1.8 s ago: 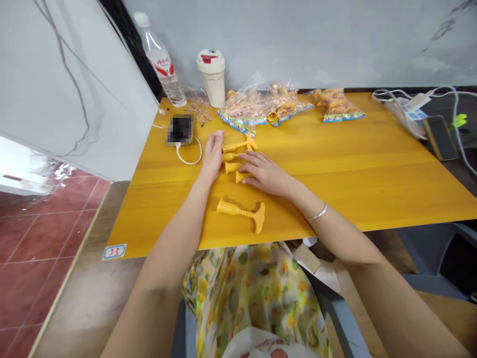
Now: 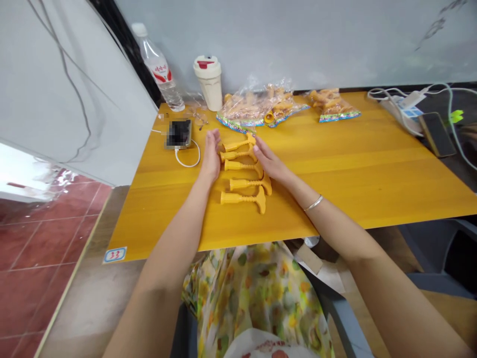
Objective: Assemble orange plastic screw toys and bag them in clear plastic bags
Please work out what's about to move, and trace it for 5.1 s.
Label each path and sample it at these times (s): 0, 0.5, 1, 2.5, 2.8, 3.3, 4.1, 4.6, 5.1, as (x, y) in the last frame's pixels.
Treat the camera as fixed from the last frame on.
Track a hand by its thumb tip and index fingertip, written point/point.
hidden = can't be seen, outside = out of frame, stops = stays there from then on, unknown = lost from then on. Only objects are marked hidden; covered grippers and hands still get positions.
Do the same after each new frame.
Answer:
orange toy hammer: (244, 199) (244, 199) (244, 199) (244, 199) (244, 199) (244, 199) (244, 199) (243, 199) (240, 216)
clear plastic bag with printed header: (241, 109) (241, 109) (241, 109) (241, 109) (241, 109) (246, 108) (172, 196) (159, 210) (164, 222)
left hand: (203, 132)/(219, 129) (205, 133)/(220, 127) (207, 133)/(222, 126) (213, 166)/(220, 157) (210, 165)/(213, 157) (260, 125)/(249, 113) (150, 228)/(150, 218) (225, 213)/(199, 186) (197, 221)/(199, 220)
right hand: (254, 145)/(252, 132) (262, 137)/(260, 130) (264, 137)/(263, 130) (267, 158)/(268, 146) (267, 159)/(268, 147) (271, 147)/(268, 144) (273, 149)/(266, 146) (257, 221)/(251, 203) (254, 247)/(252, 236)

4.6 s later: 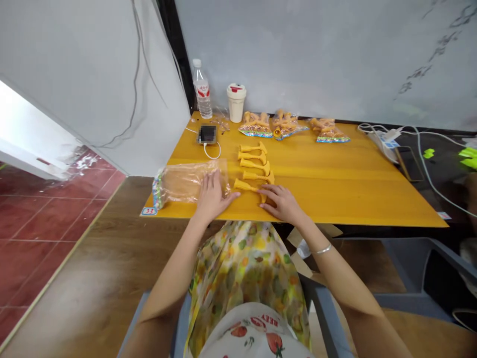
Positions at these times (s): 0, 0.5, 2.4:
clear plastic bag with printed header: (189, 184) (193, 191) (221, 198)
left hand: (237, 194)/(220, 172) (217, 194)/(219, 194) (251, 224)/(258, 225)
right hand: (260, 205)/(257, 192) (257, 218)/(256, 214) unknown

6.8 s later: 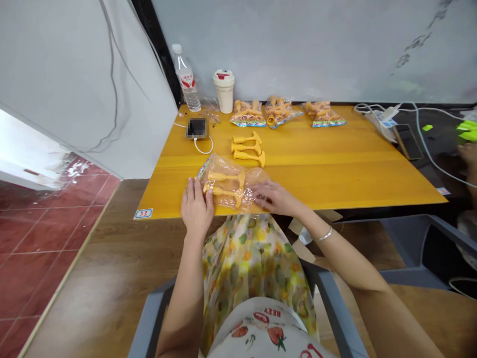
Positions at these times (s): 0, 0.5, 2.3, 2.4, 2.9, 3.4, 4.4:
orange toy hammer: (250, 156) (248, 155) (233, 178) hidden hidden hidden hidden
orange toy hammer: (247, 147) (247, 147) (247, 147) (247, 147) (245, 146) (285, 135) (276, 173)
clear plastic bag with printed header: (233, 186) (234, 185) (237, 190) (240, 187) (234, 176) (231, 177) (228, 181)
left hand: (210, 190)/(198, 178) (212, 190)/(191, 176) (266, 208)/(262, 182) (254, 191)/(248, 170) (235, 178)/(234, 163) (230, 178)/(229, 163) (253, 189)/(253, 185)
right hand: (255, 200)/(249, 196) (264, 168)/(255, 161) (248, 173)/(243, 175) (249, 168)/(249, 173) (256, 140)/(250, 137) (277, 139)/(283, 122) (284, 168)/(291, 167)

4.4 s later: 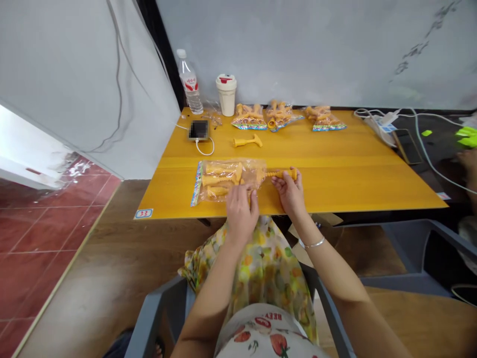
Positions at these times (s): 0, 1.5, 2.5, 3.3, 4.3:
orange toy hammer: (218, 192) (225, 205) (228, 211) (233, 211) (229, 194)
orange toy hammer: (277, 175) (242, 191) (248, 190) hidden hidden
orange toy hammer: (247, 141) (247, 141) (247, 141) (247, 141) (267, 139)
clear plastic bag with printed header: (229, 182) (228, 197) (234, 197) (241, 196) hidden
left hand: (253, 191)/(253, 186) (255, 220)/(259, 220) (197, 195)/(195, 187) (216, 192)/(210, 181) unknown
right hand: (284, 170)/(291, 170) (245, 198)/(246, 187) (253, 196)/(251, 188) (241, 195)/(247, 180) (266, 145)/(264, 134)

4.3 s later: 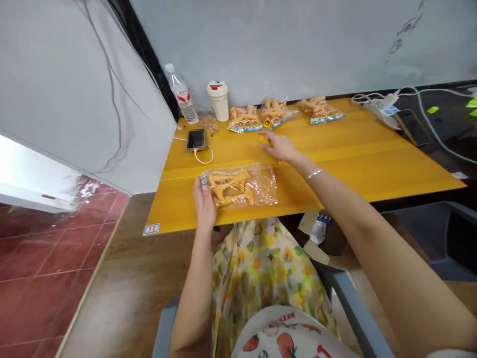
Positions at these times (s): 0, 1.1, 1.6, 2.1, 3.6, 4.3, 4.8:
orange toy hammer: (265, 140) (269, 189) (264, 189) hidden hidden hidden hidden
clear plastic bag with printed header: hidden (224, 198) (219, 204) (221, 205) (237, 194) (254, 183) (257, 184)
right hand: (264, 146)/(262, 135) (262, 186)/(264, 182) (260, 185)/(259, 186) (251, 208)/(244, 188) unknown

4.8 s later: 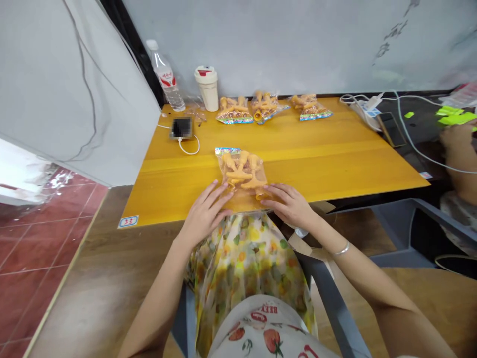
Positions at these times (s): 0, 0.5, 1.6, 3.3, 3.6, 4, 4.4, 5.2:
clear plastic bag with printed header: (242, 177) (237, 177) (243, 182) hidden (295, 106) stops
clear bag of orange toys: (268, 107) (268, 107) (268, 107) (268, 107) (266, 107) (259, 119) (245, 142) (239, 139)
left hand: (228, 212)/(231, 196) (221, 194)/(221, 204) (237, 189)/(251, 181) (261, 151)/(261, 151) (259, 148)/(257, 145) (241, 135)/(239, 132) (213, 130)/(213, 131) (213, 139)/(209, 142)
right hand: (274, 205)/(260, 204) (266, 193)/(267, 200) (263, 198)/(262, 174) unknown

